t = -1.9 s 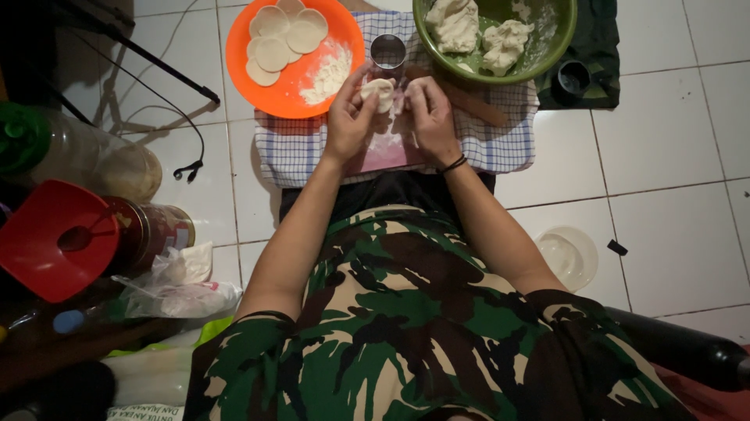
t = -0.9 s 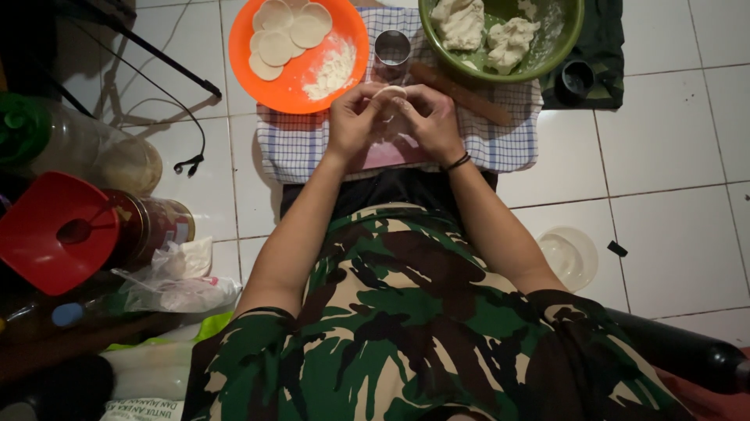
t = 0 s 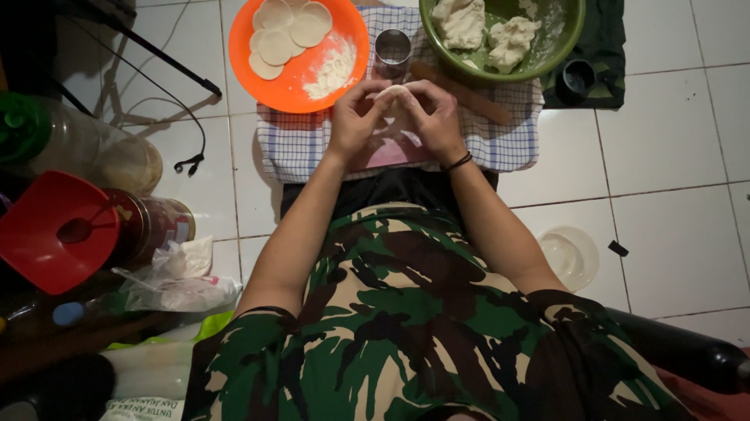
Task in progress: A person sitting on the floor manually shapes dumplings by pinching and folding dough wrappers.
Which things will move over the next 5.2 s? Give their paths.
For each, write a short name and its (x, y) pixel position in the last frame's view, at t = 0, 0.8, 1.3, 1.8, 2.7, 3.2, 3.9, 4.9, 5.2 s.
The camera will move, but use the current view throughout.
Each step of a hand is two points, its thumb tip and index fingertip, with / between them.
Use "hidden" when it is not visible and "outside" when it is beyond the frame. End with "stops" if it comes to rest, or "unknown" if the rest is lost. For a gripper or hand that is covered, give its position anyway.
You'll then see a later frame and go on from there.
round white dough wrapper: (395, 95) (401, 96) (401, 96) (402, 95) (402, 96) (401, 96) (403, 96) (379, 95) (377, 104)
left hand: (393, 94)/(389, 85) (341, 76)/(361, 107) (326, 74)/(365, 75) (314, 73)/(349, 90) (385, 103)/(384, 103) (385, 103)/(386, 103) (376, 95)/(381, 91) (370, 95)/(370, 85) (371, 102)/(374, 90)
right hand: (396, 95)/(395, 93) (414, 88)/(407, 88) (414, 87)/(408, 88) (414, 87)/(408, 86) (412, 89)/(406, 88) (411, 90)/(406, 88) (413, 88)/(408, 88) (385, 84)/(390, 59) (381, 51)/(365, 35)

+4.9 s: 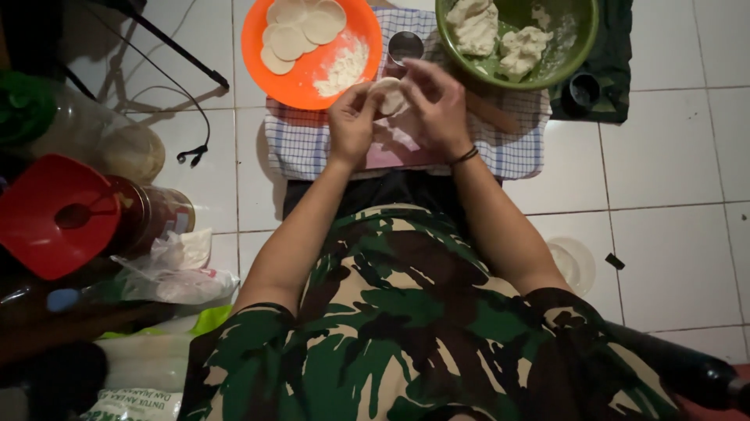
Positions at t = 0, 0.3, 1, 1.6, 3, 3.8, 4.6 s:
round white dough wrapper: (389, 96) (387, 105) (302, 80) (305, 82) (306, 81) (307, 79) (366, 109)
left hand: (380, 96)/(381, 86) (382, 102)/(385, 92) (287, 83)/(294, 76) (291, 84)/(295, 76) (289, 82)/(297, 75) (293, 81)/(296, 73) (350, 108)/(361, 101)
right hand: (397, 85)/(402, 61) (394, 52)/(379, 35) (347, 102)/(343, 93) (340, 88)/(347, 89) (349, 82)/(348, 78) (351, 71)/(341, 67) (374, 85)/(369, 77)

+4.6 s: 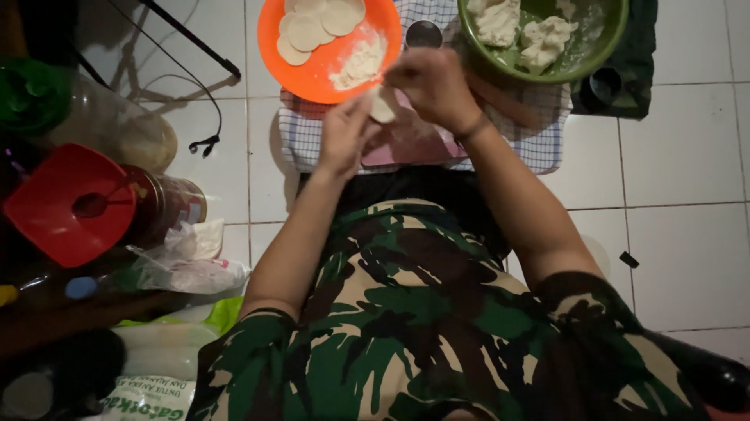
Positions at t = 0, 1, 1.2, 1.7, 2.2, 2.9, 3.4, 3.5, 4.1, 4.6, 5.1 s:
round white dough wrapper: (382, 105) (407, 110) (411, 110) (429, 111) (419, 112) (327, 82) (330, 86) (330, 85) (339, 85) (340, 83) (324, 83)
left hand: (366, 103)/(377, 96) (390, 105)/(404, 106) (389, 106)/(399, 110) (417, 111)/(414, 90) (415, 112)/(423, 105) (313, 82)/(324, 69) (314, 84)/(327, 71) (316, 85)/(326, 71) (323, 85)/(335, 71) (323, 82)/(336, 68) (308, 84)/(320, 70)
right hand: (392, 81)/(387, 73) (416, 137)/(409, 114) (405, 148)/(400, 132) (438, 103)/(434, 94) (428, 104)/(426, 94) (370, 73)/(371, 70) (375, 81)/(370, 77) (405, 96)/(392, 90) (414, 137)/(407, 119) (414, 157)/(404, 133) (399, 121)/(408, 112)

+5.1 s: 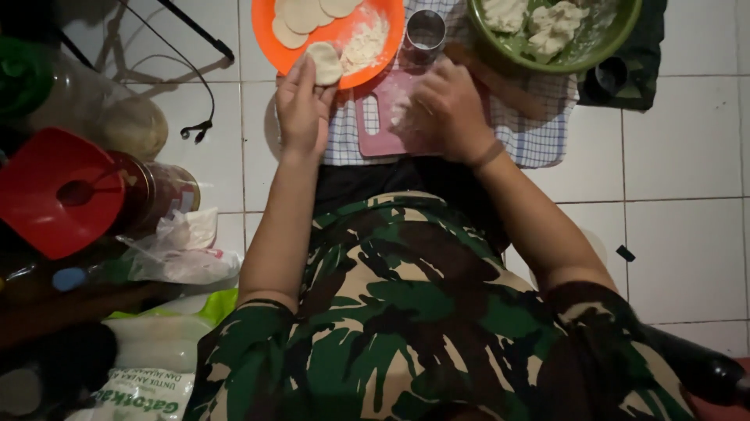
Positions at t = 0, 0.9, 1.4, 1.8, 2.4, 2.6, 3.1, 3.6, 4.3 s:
round white dough wrapper: (323, 64) (331, 69) (346, 67) (394, 90) (427, 95) (425, 92) (423, 95) (422, 88) (423, 97)
left hand: (307, 64)/(319, 49) (305, 68)/(326, 58) (315, 65)/(337, 49) (369, 80)/(394, 77) (426, 98)/(431, 89) (425, 87)/(429, 87) (423, 94)/(424, 84) (417, 84)/(416, 75) (421, 94)/(420, 90)
right hand: (402, 107)/(412, 98) (368, 37)/(367, 45) (373, 91)/(363, 85) (401, 110)/(392, 87) (437, 106)/(436, 90) (434, 99)/(431, 89) (430, 102)/(428, 94) (423, 103)/(428, 80) (427, 105)/(428, 96)

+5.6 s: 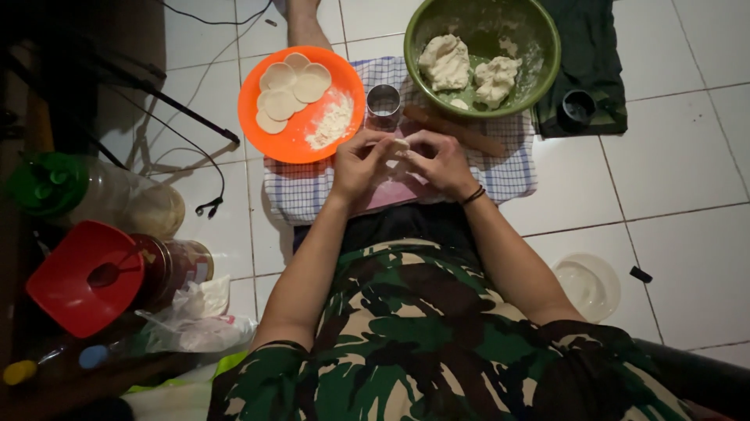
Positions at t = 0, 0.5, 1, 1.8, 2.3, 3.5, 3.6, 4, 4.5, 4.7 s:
left hand: (388, 136)/(389, 134) (404, 145)/(402, 138) (399, 143)/(394, 126) (397, 145)/(404, 133) (400, 147)/(409, 133) (397, 144)/(410, 131) (395, 143)/(408, 130) (397, 142)/(406, 126) (393, 138)/(392, 134) (403, 149)/(398, 136)
right hand: (403, 156)/(402, 146) (406, 152)/(405, 142) (406, 149)/(404, 147) (405, 154)/(404, 145) (404, 157)/(402, 152) (401, 154)/(400, 155) (401, 156)/(401, 156) (405, 147)/(400, 151) (404, 144)/(399, 141) (415, 135)/(404, 138)

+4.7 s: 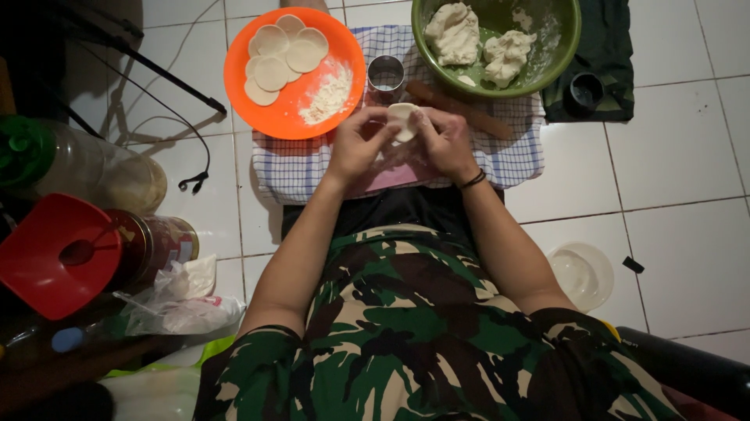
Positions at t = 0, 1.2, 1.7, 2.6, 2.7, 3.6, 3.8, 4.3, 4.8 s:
left hand: (403, 130)/(398, 116) (395, 113)/(392, 110) (403, 127)/(395, 113) (401, 127)/(399, 115) (401, 126)/(398, 115) (390, 111)/(387, 103) (395, 116)/(391, 106) (398, 122)/(394, 108) (397, 117)/(389, 101)
right hand: (416, 116)/(404, 118) (408, 120)/(405, 115) (413, 114)/(408, 111) (407, 119)/(405, 117) (407, 117)/(408, 117) (400, 120)/(398, 109) (404, 122)/(402, 118) (397, 129)/(398, 118) (411, 114)/(409, 102)

